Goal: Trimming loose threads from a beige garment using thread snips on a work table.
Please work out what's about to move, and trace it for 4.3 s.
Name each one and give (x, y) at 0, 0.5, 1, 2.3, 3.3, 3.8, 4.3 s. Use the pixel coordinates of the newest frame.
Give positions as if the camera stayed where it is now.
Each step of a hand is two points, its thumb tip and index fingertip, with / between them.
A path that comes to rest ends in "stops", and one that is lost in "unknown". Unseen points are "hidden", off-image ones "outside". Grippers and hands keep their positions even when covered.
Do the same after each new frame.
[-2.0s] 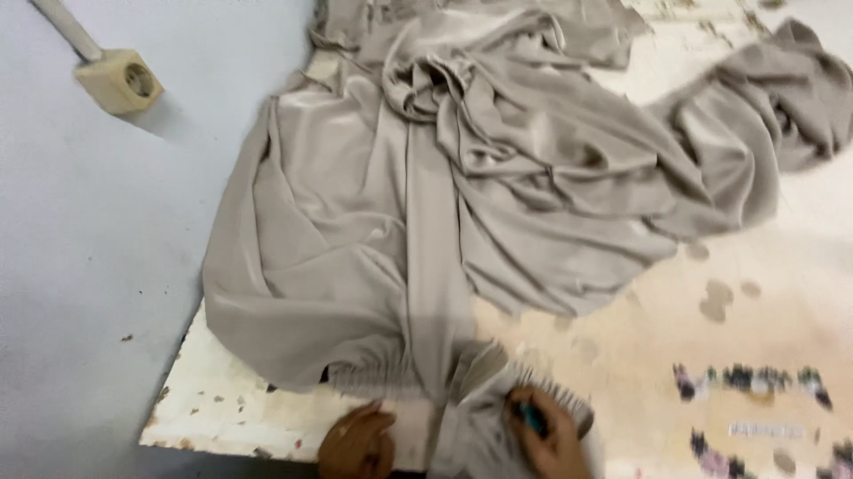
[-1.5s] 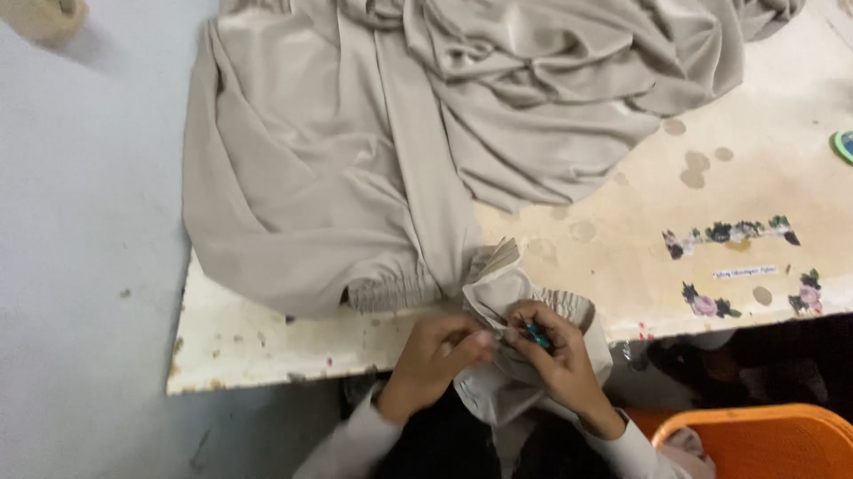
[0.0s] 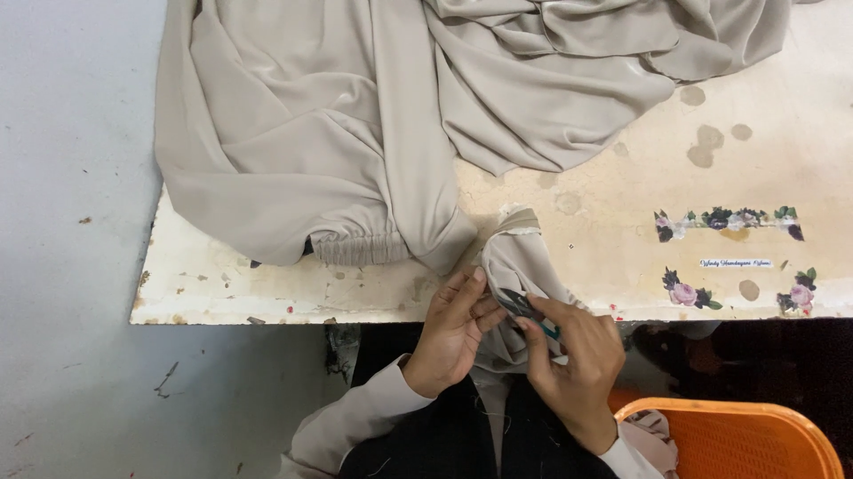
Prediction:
teal thread snips: (528, 311) (531, 311) (553, 348) (495, 329) hidden hidden hidden
beige garment with elastic cuff: (520, 293) (513, 290) (511, 291) (512, 288) (706, 395) (697, 417) (684, 448)
left hand: (480, 275)/(493, 275) (471, 271)/(481, 274) (459, 264)/(470, 260) (444, 240)/(462, 230) (549, 370)/(564, 366) (466, 296)/(467, 230) (435, 229)/(423, 211)
right hand: (525, 313)/(531, 304) (528, 310)/(530, 300) (541, 340)/(524, 336) (500, 327)/(507, 315) (742, 396)/(755, 351) unknown

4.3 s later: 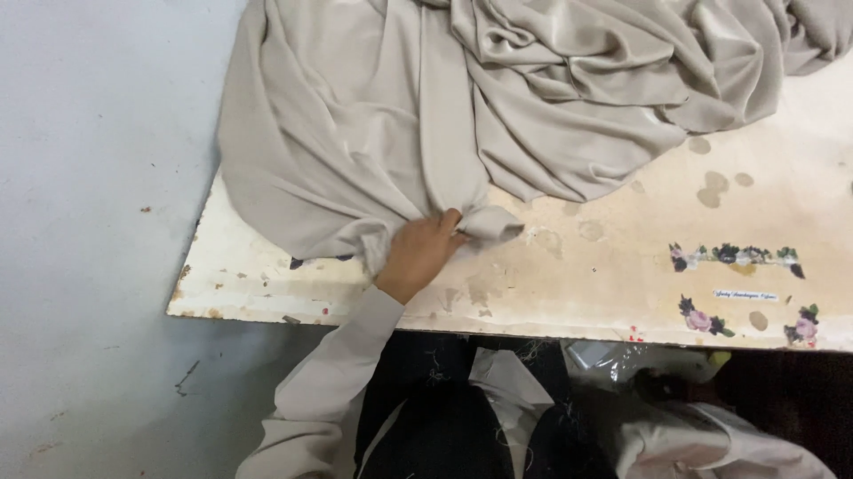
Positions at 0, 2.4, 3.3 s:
beige garment with long sash: (373, 133) (607, 185) (479, 169)
left hand: (468, 241)/(457, 225) (453, 248)/(452, 223) (407, 279)/(406, 266)

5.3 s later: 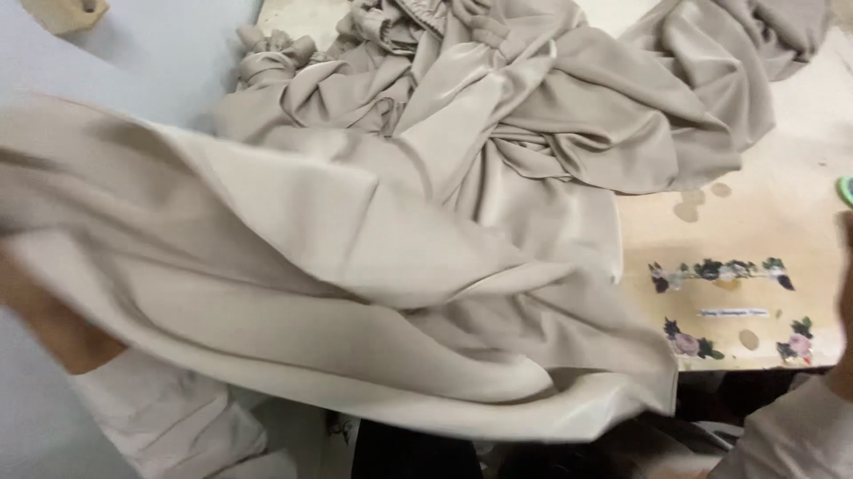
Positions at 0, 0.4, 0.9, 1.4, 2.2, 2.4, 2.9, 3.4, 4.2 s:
teal thread snips: hidden (512, 332) (623, 311) (737, 289) (507, 281) (537, 215) (505, 185) (482, 191) (471, 189)
beige garment with long sash: (386, 286) (394, 273) (381, 273) (432, 273) (399, 255) (393, 240) (401, 229) stops
left hand: (59, 181)/(100, 176) (224, 271)/(223, 275) (31, 270)/(71, 246) (177, 225)/(180, 203) (455, 264)/(444, 260) (465, 220)/(460, 223) (467, 209)/(446, 202) stops

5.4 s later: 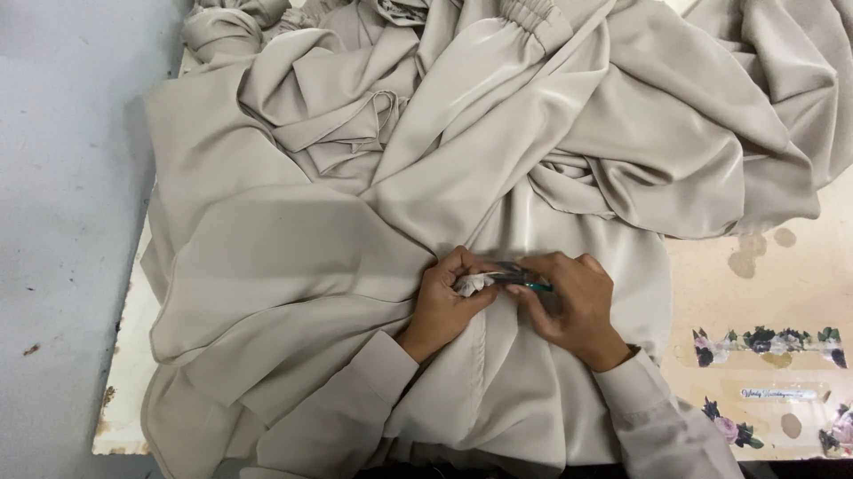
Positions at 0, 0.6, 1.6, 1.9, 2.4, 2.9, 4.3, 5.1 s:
teal thread snips: (520, 278) (548, 269) (544, 289) (530, 288) (519, 290) (544, 292) (535, 287) (546, 291)
left hand: (496, 283)/(480, 286) (498, 287)/(463, 283) (495, 298)/(456, 284) (499, 293)/(467, 285) (498, 298)/(463, 290) (506, 304)/(473, 293) (501, 292)/(471, 280) (471, 279)/(459, 291)
right hand: (508, 282)/(515, 260) (548, 265)/(540, 260) (531, 283)/(528, 277) (515, 293)/(522, 275) (504, 291)/(512, 277) (500, 294)/(511, 276) (522, 285)/(525, 274) (518, 305)/(532, 268)

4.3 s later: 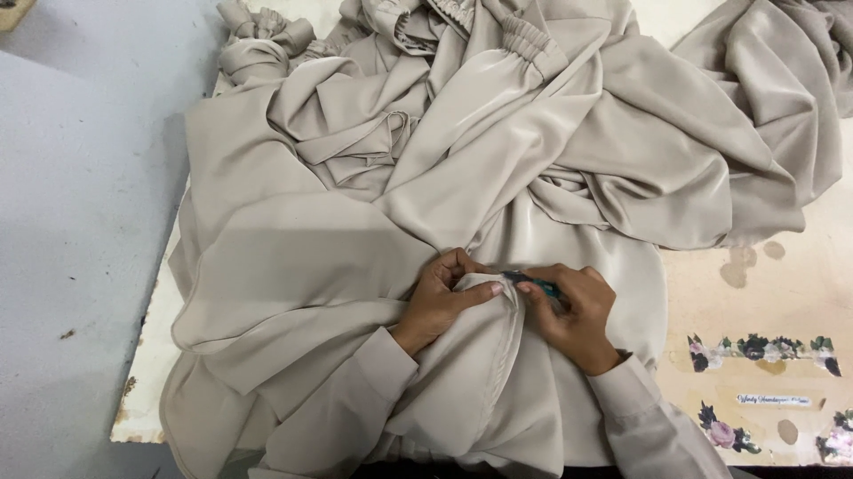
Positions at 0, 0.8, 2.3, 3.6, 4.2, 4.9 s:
teal thread snips: (532, 283) (541, 285) (531, 285) (532, 302) (514, 282) (492, 281)
left hand: (500, 289)/(473, 279) (473, 275)/(462, 287) (480, 287)/(469, 313) (503, 295)/(475, 287) (489, 284)/(464, 277) (498, 286)/(471, 283)
right hand: (520, 282)/(523, 272) (515, 298)/(528, 264) (520, 284)/(530, 276) (525, 293)/(511, 286) (510, 284)/(512, 273) (508, 284)/(505, 279)

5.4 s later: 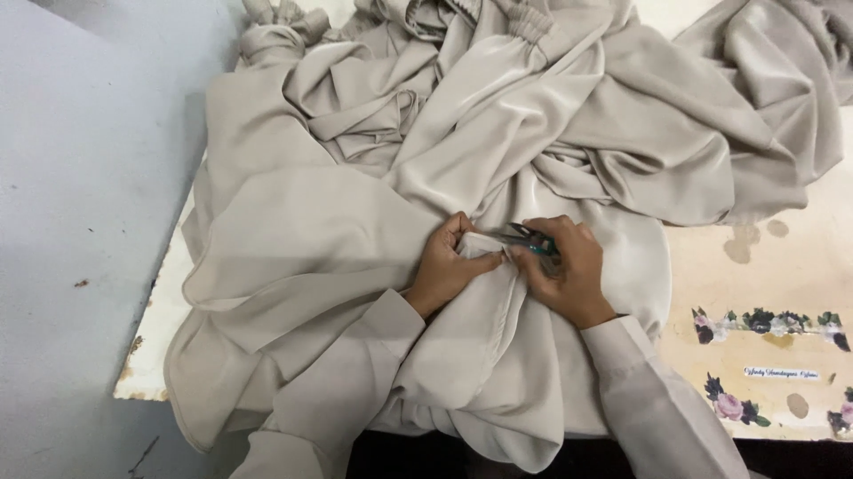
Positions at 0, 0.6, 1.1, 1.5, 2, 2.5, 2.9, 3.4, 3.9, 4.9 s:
teal thread snips: (530, 239) (544, 249) (518, 245) (505, 246) (496, 247) (492, 248) (497, 281) (548, 262) (693, 266) (647, 364)
beige garment with long sash: (420, 266) (425, 273) (415, 271) (414, 274) (412, 276) (412, 276) (412, 281) (427, 282) (455, 308) (430, 337)
left hand: (503, 255)/(478, 247) (510, 258)/(479, 251) (501, 255)/(470, 248) (504, 258)/(472, 253) (508, 258)/(479, 253) (509, 259)/(481, 253) (512, 271)/(484, 259) (491, 273)/(467, 257) (315, 252)/(312, 260) (566, 382)/(565, 311)
right hand: (511, 247)/(521, 228) (532, 243)/(528, 234) (515, 247)/(517, 232) (513, 246)/(515, 239) (511, 251)/(510, 243) (521, 255)/(506, 248) (515, 267)/(496, 252) (533, 270)/(524, 250) (687, 246)/(689, 243) (603, 353)/(608, 350)

